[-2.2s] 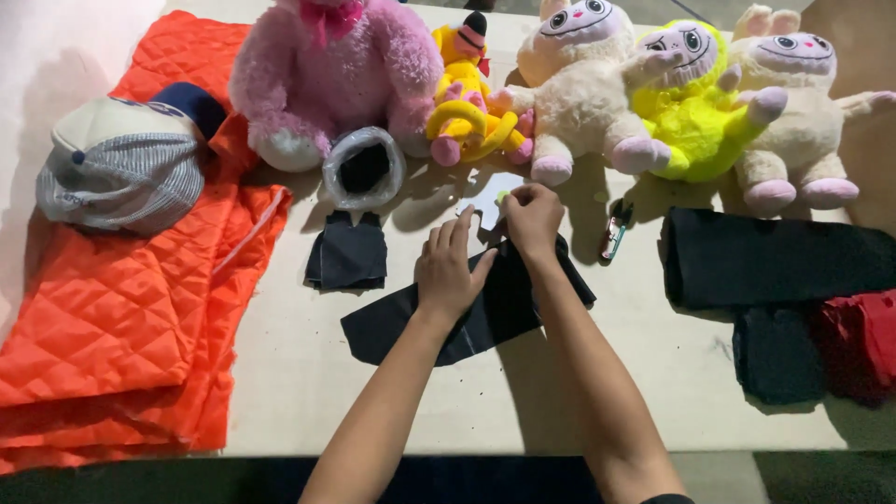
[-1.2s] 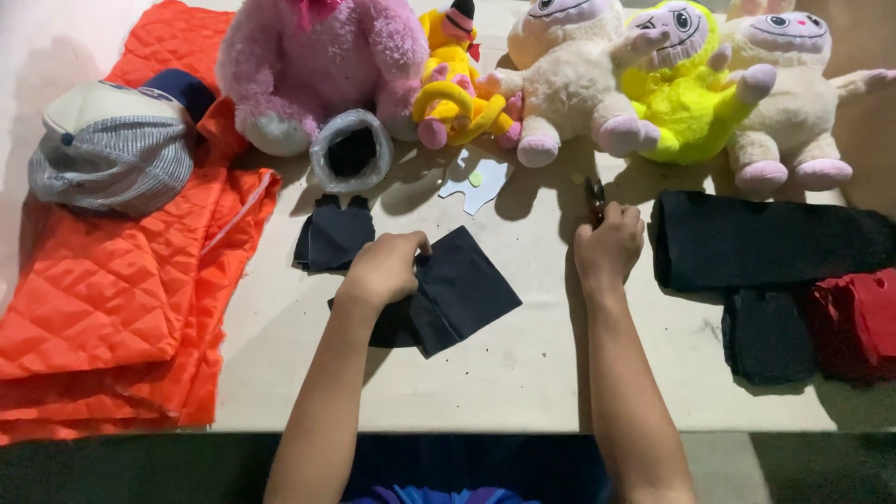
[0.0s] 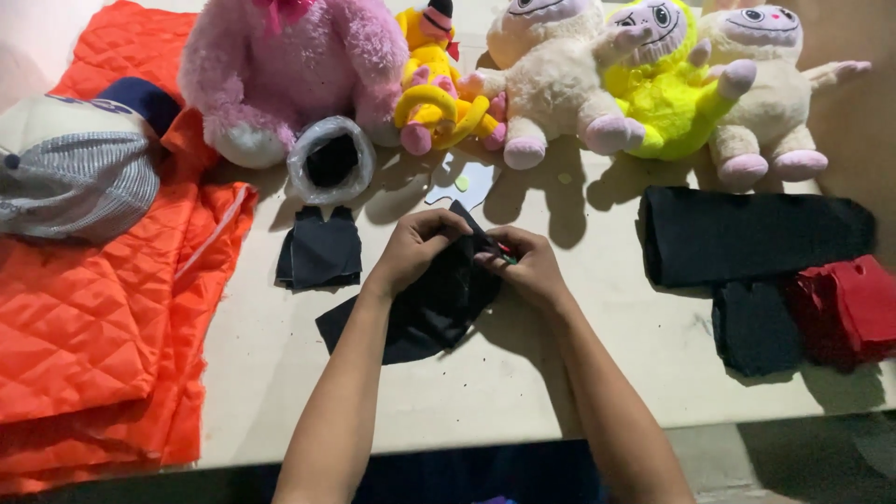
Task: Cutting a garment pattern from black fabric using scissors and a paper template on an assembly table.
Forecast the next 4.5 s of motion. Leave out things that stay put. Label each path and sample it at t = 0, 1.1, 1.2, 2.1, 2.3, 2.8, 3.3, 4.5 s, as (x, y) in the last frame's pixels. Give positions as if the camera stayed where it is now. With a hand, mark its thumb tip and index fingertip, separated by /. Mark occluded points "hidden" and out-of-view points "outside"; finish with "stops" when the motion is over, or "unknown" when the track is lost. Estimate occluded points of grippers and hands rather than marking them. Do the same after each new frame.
black fabric strip: (434, 297) (431, 302) (428, 299) (413, 289) (415, 290) (407, 279) (412, 279) (415, 284)
small thread snips: (498, 252) (527, 221) (514, 229) (505, 230) (490, 238) (479, 231) (472, 235) (476, 238)
left hand: (455, 233)/(469, 225) (477, 254)/(485, 232) (476, 248)/(484, 227) (449, 221)/(466, 201) (474, 251)/(475, 217) (446, 222)/(435, 183) (456, 232)/(443, 184) (460, 239)/(445, 179)
right hand: (477, 255)/(481, 235) (494, 220)/(489, 214) (487, 228)/(487, 223) (489, 230)/(478, 225) (483, 239)/(478, 235) (483, 234)/(476, 230) (486, 228)/(470, 251) (485, 230)/(474, 254)

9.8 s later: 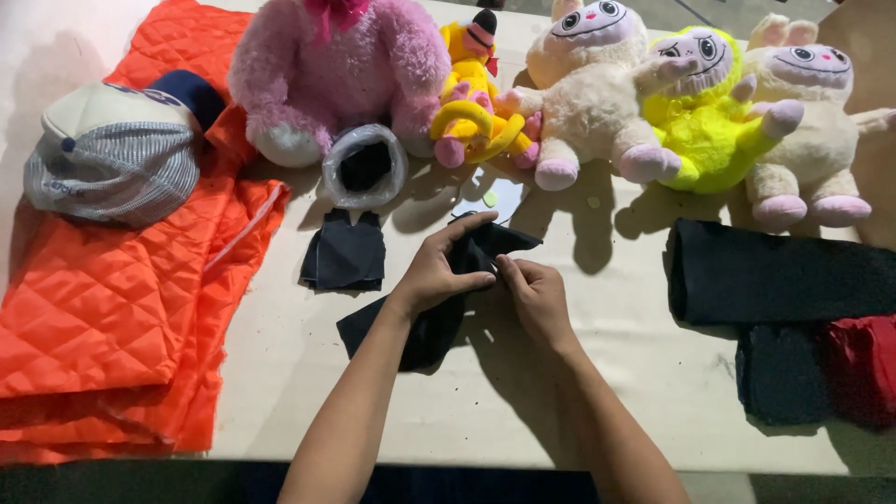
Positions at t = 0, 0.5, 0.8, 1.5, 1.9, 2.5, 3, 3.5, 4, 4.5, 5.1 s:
small thread snips: (494, 266) (498, 268) (497, 264) (495, 265) (501, 268) (531, 242) (558, 242) (558, 239) (534, 256) (508, 263) (519, 262)
left hand: (497, 281)/(494, 212) (501, 285)/(499, 214) (498, 283)/(496, 212) (500, 287)/(496, 213) (505, 292)/(507, 220) (493, 279)/(486, 205) (483, 249)/(494, 224) (494, 260)/(499, 236) (489, 260)/(488, 217) (482, 255)/(482, 220) (482, 255)/(476, 217)
right hand: (506, 257)/(496, 284) (507, 259)/(500, 287) (510, 255)/(501, 282) (508, 255)/(502, 285) (508, 257)/(500, 286) (528, 245)/(513, 254) (526, 240)/(535, 255) (527, 237)/(535, 251) (528, 257)/(524, 249) (503, 262)/(498, 265) (514, 264)/(504, 258)

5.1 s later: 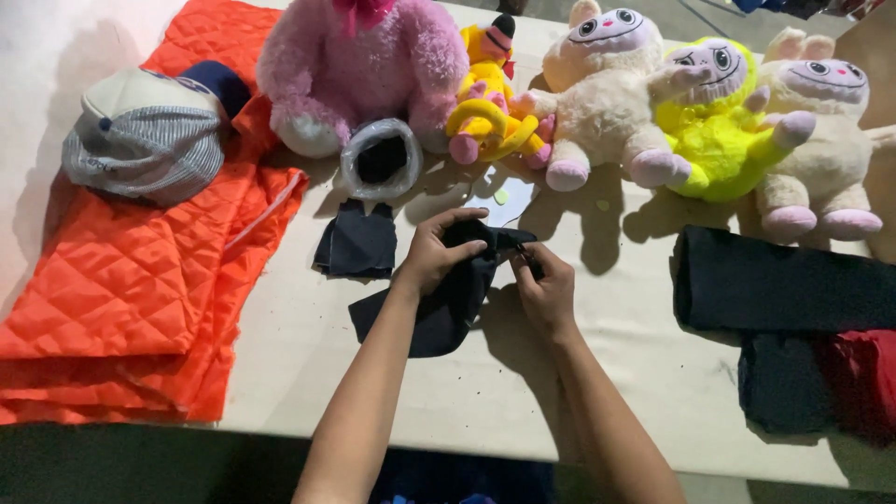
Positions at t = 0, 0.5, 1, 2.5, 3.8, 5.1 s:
small thread snips: (525, 256) (511, 259) (498, 251) (509, 254) (507, 257) (538, 247)
left hand: (489, 248)/(485, 211) (489, 254)/(482, 199) (490, 260)/(491, 203) (497, 264)/(494, 198) (504, 279)/(511, 208) (495, 242)/(503, 209)
right hand: (520, 258)/(510, 252) (508, 261)/(501, 247) (507, 249)/(496, 249) (513, 249)/(503, 262) (508, 250)/(499, 259) (514, 252)/(521, 231)

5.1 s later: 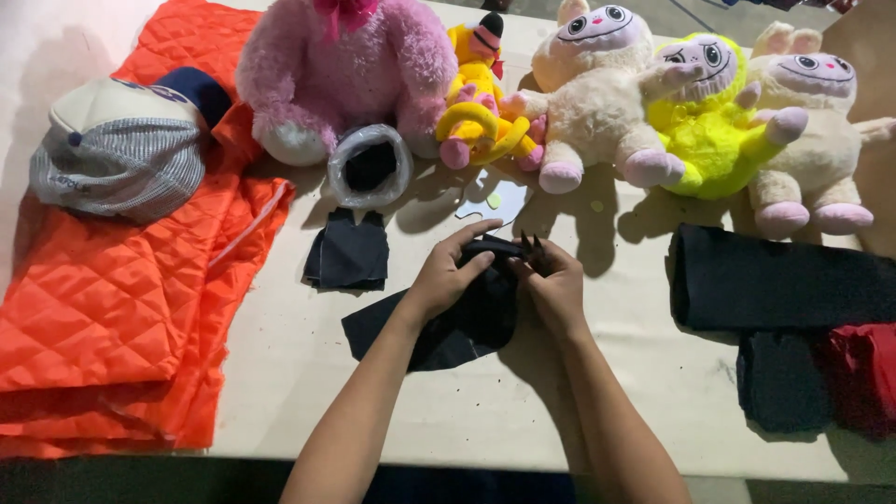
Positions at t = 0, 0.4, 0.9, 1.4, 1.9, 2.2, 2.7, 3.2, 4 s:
small thread snips: (535, 255) (523, 250) (507, 267) (502, 269) (496, 271) stops
left hand: (492, 252)/(499, 218) (477, 241)/(487, 220) (478, 264)/(487, 222) (489, 277)/(495, 227) (493, 282)/(498, 228) (496, 285)/(499, 228) (501, 288)/(505, 230) (500, 294)/(506, 234) (500, 297)/(510, 232)
right hand: (511, 260)/(517, 239) (519, 252)/(520, 240) (508, 263)/(498, 269) (505, 263)/(496, 273) (501, 266)/(494, 277) (501, 266)/(492, 276) (501, 267)/(499, 285) (501, 267)/(502, 292) (501, 266)/(506, 292)

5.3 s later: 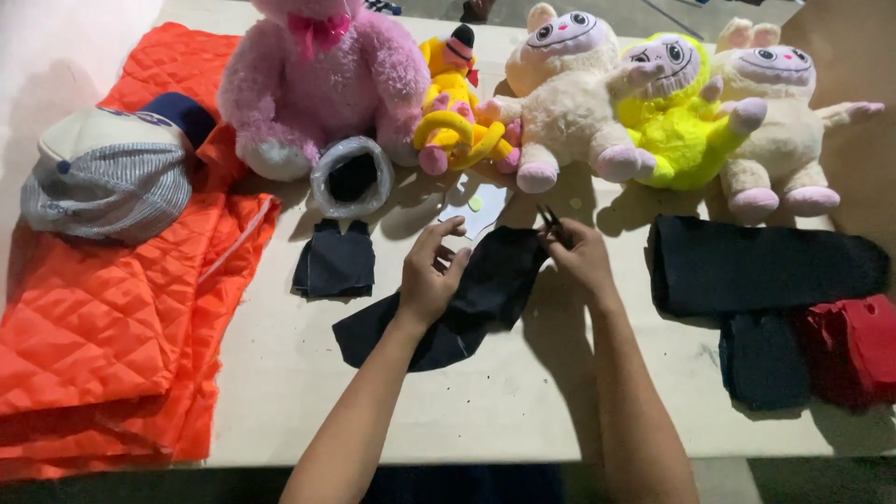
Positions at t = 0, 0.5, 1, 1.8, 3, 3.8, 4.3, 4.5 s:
black fabric strip: (437, 336) (437, 336) (424, 328) (449, 308) (466, 298) (473, 296) (445, 274) (447, 269)
square black fabric piece: (504, 269) (566, 235) stops
small thread snips: (553, 227) (618, 228) (472, 297) (513, 247) (545, 233) (551, 231) (523, 240) (511, 246)
left hand: (467, 246)/(463, 217) (455, 245)/(453, 232) (444, 234)/(443, 242) (472, 274)/(466, 263) (474, 275)/(482, 265) (479, 285)/(493, 266) (456, 239)/(455, 217) (450, 234)/(452, 208)
right hand: (544, 238)/(540, 234) (614, 228)/(624, 213) (474, 303)/(469, 287) (493, 257)/(496, 249) (514, 230)/(514, 239) (527, 223)/(522, 228) (514, 241)/(501, 239) (504, 248)/(490, 247)

